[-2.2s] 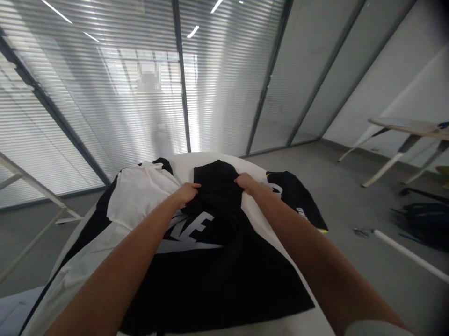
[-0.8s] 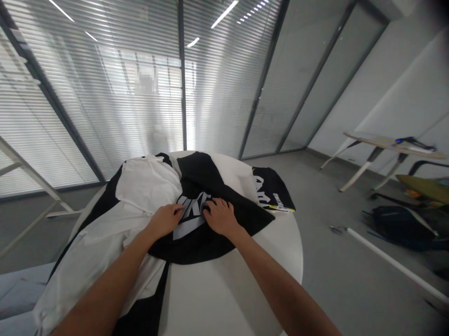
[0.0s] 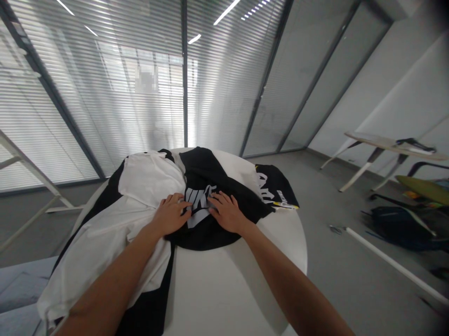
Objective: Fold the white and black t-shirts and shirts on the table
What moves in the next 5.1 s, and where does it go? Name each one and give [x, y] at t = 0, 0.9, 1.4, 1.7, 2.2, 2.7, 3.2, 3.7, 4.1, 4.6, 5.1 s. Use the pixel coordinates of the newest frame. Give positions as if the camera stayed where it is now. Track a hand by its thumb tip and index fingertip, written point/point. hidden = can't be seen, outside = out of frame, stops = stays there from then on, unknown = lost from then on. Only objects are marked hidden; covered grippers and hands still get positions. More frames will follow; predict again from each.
black Nike t-shirt: [209, 198] [212, 205] [213, 207] [213, 208] [213, 208] [212, 208] [212, 209] [211, 211] stops
left hand: [190, 211]/[193, 204] [186, 219]/[195, 207] [189, 216]/[195, 204] [190, 216]/[194, 205] [189, 215]/[192, 202] [188, 214]/[188, 196] [188, 214]/[189, 199] [189, 212]/[193, 199] [196, 215]/[205, 201] [189, 204]/[195, 205] [190, 210]/[195, 213]
right hand: [211, 209]/[207, 198] [216, 222]/[212, 218] [232, 196]/[229, 190] [241, 197]/[241, 188] [243, 193]/[245, 191] [239, 191]/[241, 194] [230, 197]/[232, 195] [216, 210]/[215, 205] [208, 219]/[204, 202] [209, 224]/[210, 223] [199, 259]/[205, 251]

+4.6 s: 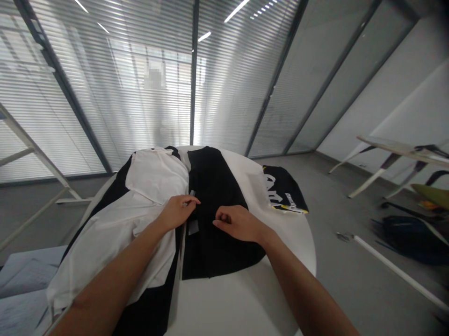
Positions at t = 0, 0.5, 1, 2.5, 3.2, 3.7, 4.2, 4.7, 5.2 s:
black Nike t-shirt: [215, 213] [218, 213] [216, 214] [215, 214] [216, 221] [219, 235] [217, 241] stops
left hand: [195, 202]/[201, 204] [196, 209]/[200, 211] [194, 204]/[199, 204] [196, 209]/[200, 203] [212, 231]/[202, 245] [208, 220]/[206, 229] [192, 202]/[195, 197] [196, 216]/[203, 200] [189, 216]/[203, 198]
right hand: [216, 223]/[216, 223] [204, 258]/[210, 251] [197, 242]/[204, 244] [235, 253]/[248, 253] [224, 256]/[232, 264] [224, 222]/[229, 233] [219, 220]/[221, 224] [220, 210]/[215, 207] [222, 207]/[220, 193]

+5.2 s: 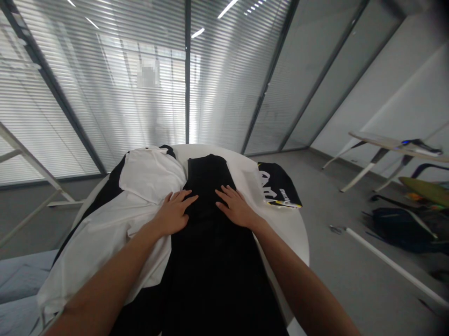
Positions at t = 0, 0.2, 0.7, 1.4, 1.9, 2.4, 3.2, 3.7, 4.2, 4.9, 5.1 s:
black Nike t-shirt: [214, 241] [214, 240] [215, 242] [223, 251] [223, 255] [222, 257] [223, 257] [222, 257] [222, 257] [219, 252] [219, 249]
left hand: [184, 214]/[198, 196] [196, 210]/[199, 202] [199, 214]/[203, 209] [201, 210]/[205, 210] [192, 203]/[195, 195] [190, 201]/[194, 191] [195, 197]/[193, 185] [198, 198]/[193, 185] [198, 193]/[194, 197] [190, 187]/[185, 186] [189, 187]/[184, 185]
right hand: [218, 204]/[215, 191] [218, 207]/[218, 193] [220, 201]/[219, 197] [226, 196]/[222, 194] [235, 193]/[233, 189] [232, 198]/[232, 186] [237, 195]/[238, 184] [234, 190]/[233, 183] [235, 193]/[237, 184] [236, 191]/[238, 180] [238, 189]/[239, 177]

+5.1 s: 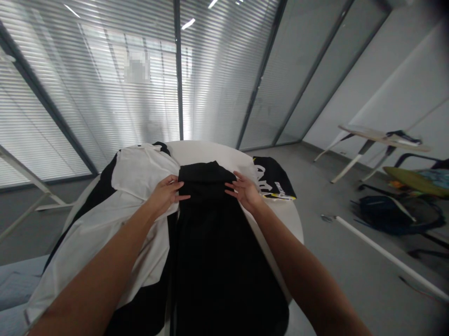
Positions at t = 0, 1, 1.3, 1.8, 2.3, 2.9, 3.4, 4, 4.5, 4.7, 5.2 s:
black Nike t-shirt: [217, 245] [219, 254] [219, 256] [219, 255] [218, 257] [218, 256] [218, 253] [218, 251] [217, 251] [216, 246] [215, 250]
left hand: [185, 184]/[180, 183] [186, 193]/[191, 191] [182, 201]/[196, 194] [193, 201]/[205, 192] [193, 199]/[192, 191] [186, 198]/[183, 190] [187, 195]/[185, 186] [186, 194]/[183, 188] [187, 192]/[184, 185] [186, 188]/[183, 181] [183, 190]/[183, 184]
right hand: [234, 184]/[235, 173] [238, 185]/[234, 189] [230, 195]/[230, 187] [226, 191]/[224, 181] [225, 191]/[225, 183] [232, 192]/[231, 188] [234, 189]/[233, 182] [234, 186]/[232, 178] [232, 189]/[232, 185] [235, 182]/[235, 179] [238, 180]/[237, 182]

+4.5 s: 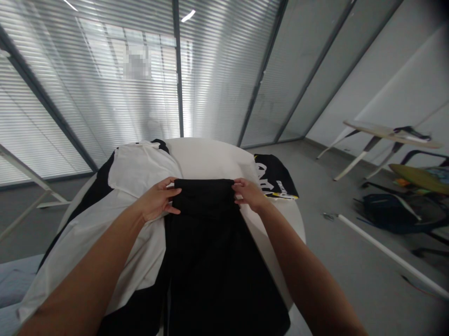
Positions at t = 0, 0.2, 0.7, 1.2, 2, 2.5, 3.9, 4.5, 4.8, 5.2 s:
black Nike t-shirt: [215, 252] [214, 248] [213, 252] [213, 256] [214, 257] [215, 256] [215, 257] [216, 257] [214, 254] [212, 241]
left hand: [184, 191]/[182, 184] [183, 188]/[180, 180] [180, 189]/[180, 183] [177, 204]/[181, 204] [194, 199]/[195, 192] [191, 196]/[193, 192] [179, 193]/[175, 193] [174, 199]/[173, 199] [177, 194]/[174, 193] [178, 183]/[172, 178]
right hand: [232, 188]/[232, 183] [235, 181]/[235, 178] [237, 178]/[237, 181] [238, 177]/[237, 185] [220, 193]/[224, 183] [231, 191]/[227, 183] [226, 190]/[226, 185] [229, 193]/[228, 189] [229, 190]/[229, 187] [233, 178]/[235, 176]

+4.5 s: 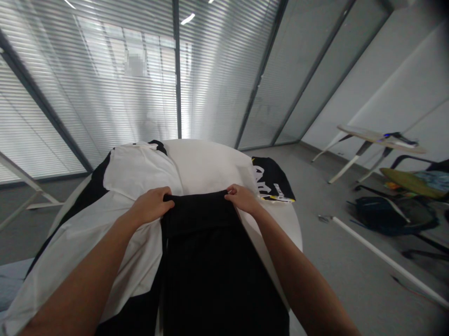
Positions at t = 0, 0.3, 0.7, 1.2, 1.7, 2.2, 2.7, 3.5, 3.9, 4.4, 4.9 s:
black Nike t-shirt: [213, 261] [212, 258] [210, 245] [209, 225] [212, 235] [212, 237] [212, 236] [212, 234] [214, 234] [211, 244] [214, 239]
left hand: [172, 202]/[171, 202] [175, 196]/[172, 196] [176, 185]/[170, 181] [176, 191]/[175, 186] [170, 193]/[174, 199] [201, 214]/[204, 198] [199, 210]/[200, 196] [184, 195]/[179, 196] [182, 202]/[181, 197] [187, 210]/[183, 211] [187, 203]/[184, 202]
right hand: [227, 196]/[227, 192] [227, 192]/[227, 189] [231, 180]/[233, 178] [240, 176]/[240, 178] [245, 179]/[242, 182] [208, 202]/[203, 191] [210, 200]/[207, 189] [230, 188]/[229, 189] [231, 189]/[228, 186] [222, 194]/[223, 188] [227, 193]/[226, 186]

